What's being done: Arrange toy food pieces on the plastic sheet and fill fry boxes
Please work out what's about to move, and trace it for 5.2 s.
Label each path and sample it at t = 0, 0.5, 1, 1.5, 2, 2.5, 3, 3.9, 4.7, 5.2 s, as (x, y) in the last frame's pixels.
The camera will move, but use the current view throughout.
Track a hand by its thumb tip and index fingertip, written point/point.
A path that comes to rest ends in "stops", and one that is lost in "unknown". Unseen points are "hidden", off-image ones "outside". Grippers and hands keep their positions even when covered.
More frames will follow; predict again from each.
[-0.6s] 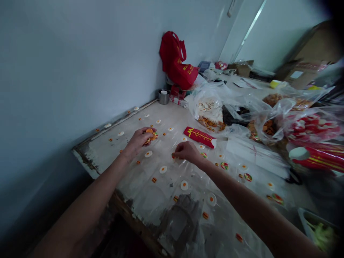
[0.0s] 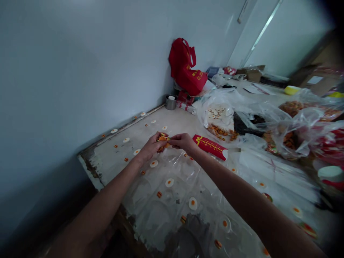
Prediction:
handful of toy pizza pieces: (162, 141) (145, 138) (147, 139) (148, 140) (145, 142) (139, 144) (128, 142) (107, 138) (81, 145) (72, 160)
round toy pizza piece: (179, 153) (177, 144) stops
round toy pizza piece: hidden hidden hidden hidden (158, 134) (161, 129) (150, 126) hidden hidden (146, 129)
round toy pizza piece: hidden hidden hidden hidden hidden hidden hidden hidden (113, 130) (110, 138)
left hand: (169, 142)/(168, 138) (150, 138)/(152, 133) (154, 137)/(153, 138) (154, 138)/(153, 138) (152, 142)/(153, 140) (145, 138)/(144, 138) unknown
right hand: (168, 142)/(170, 142) (163, 133)/(165, 131) (156, 132)/(154, 133) (153, 135)/(153, 136) (157, 130)/(155, 132) (162, 130)/(164, 129) (155, 129)/(152, 130) (140, 120)/(139, 121) (110, 129)/(113, 129) (111, 135)/(109, 135)

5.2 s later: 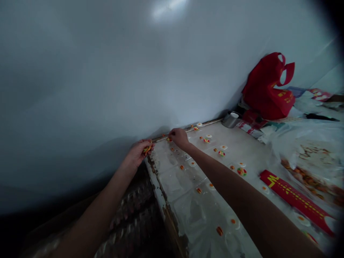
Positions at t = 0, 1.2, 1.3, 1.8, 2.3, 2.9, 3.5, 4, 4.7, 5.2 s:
handful of toy pizza pieces: (147, 149) (152, 155) (155, 158) (166, 156) (173, 156) (162, 154) (169, 165) (179, 173) (196, 181) (230, 224)
round toy pizza piece: hidden hidden hidden hidden hidden (177, 153) (192, 173) hidden hidden (192, 172)
left hand: (154, 144)/(153, 142) (157, 148)/(157, 146) (161, 150)/(160, 147) (175, 157)/(171, 150) (183, 159)/(178, 155) (171, 150)/(165, 149) (176, 159)/(175, 156) (189, 179)/(183, 157) (206, 185)/(199, 174) (239, 219)/(235, 208)
right hand: (171, 136)/(169, 135) (179, 150)/(179, 150) (178, 149)/(178, 149) (178, 147)/(179, 150) (177, 152)/(176, 153) (178, 151)/(180, 152) (189, 167)/(191, 168) (188, 169)/(189, 169) (210, 195)/(214, 197) (262, 239)/(259, 235)

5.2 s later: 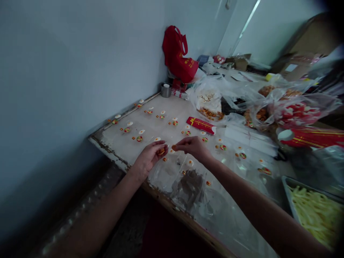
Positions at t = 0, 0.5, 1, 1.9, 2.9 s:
handful of toy pizza pieces: (161, 150) (158, 153) (190, 160) (178, 174) (224, 181)
round toy pizza piece: (175, 148) (171, 160) hidden hidden (186, 167)
left hand: (164, 145)/(163, 142) (163, 152)/(159, 146) (196, 164)/(192, 154) (184, 174)/(179, 165) (234, 189)/(226, 166)
right hand: (173, 147)/(175, 147) (176, 160)/(172, 159) (192, 163)/(192, 160) (200, 178)/(194, 179) (231, 183)/(223, 180)

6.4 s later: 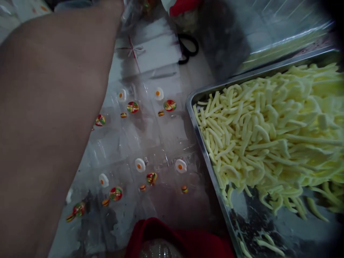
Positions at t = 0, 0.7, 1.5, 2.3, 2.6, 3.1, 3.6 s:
round toy pizza piece: hidden (96, 4) (152, 188) (156, 239) (155, 210) (154, 182) hidden

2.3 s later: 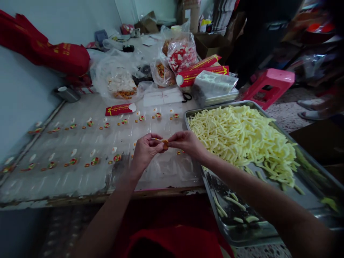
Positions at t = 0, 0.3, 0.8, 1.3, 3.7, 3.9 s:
round toy pizza piece: (165, 144) (165, 145) (164, 147) hidden (184, 150) (184, 150)
left hand: (167, 143)/(162, 140) (165, 145)/(166, 144) (147, 146)/(147, 142) (161, 146)/(160, 146) (90, 139)/(90, 133) (103, 108)/(103, 103)
right hand: (165, 144)/(166, 144) (166, 146)/(165, 148) (164, 149)/(163, 151) (164, 148)/(164, 150) unknown

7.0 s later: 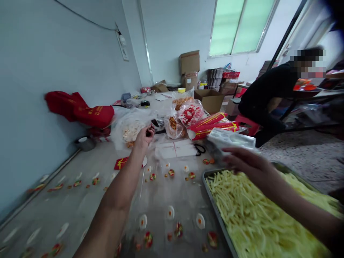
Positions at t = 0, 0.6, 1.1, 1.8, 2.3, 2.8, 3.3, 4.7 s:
handful of dark toy food pieces: (150, 132) (115, 215) (114, 222) (152, 183) (161, 178) (142, 170) (142, 172) (122, 186)
left hand: (152, 127)/(153, 125) (116, 200)/(118, 200) (120, 212)/(124, 205) (156, 178)/(157, 174) (163, 171)/(164, 171) (146, 163)/(147, 159) (143, 170)/(145, 161) (126, 182)/(129, 174)
right hand: (223, 153)/(219, 149) (174, 171)/(171, 170) (165, 171)/(164, 171) (191, 164)/(191, 165) (170, 170)/(169, 163) (174, 163)/(174, 164) (156, 164)/(159, 165) (139, 171)/(144, 168)

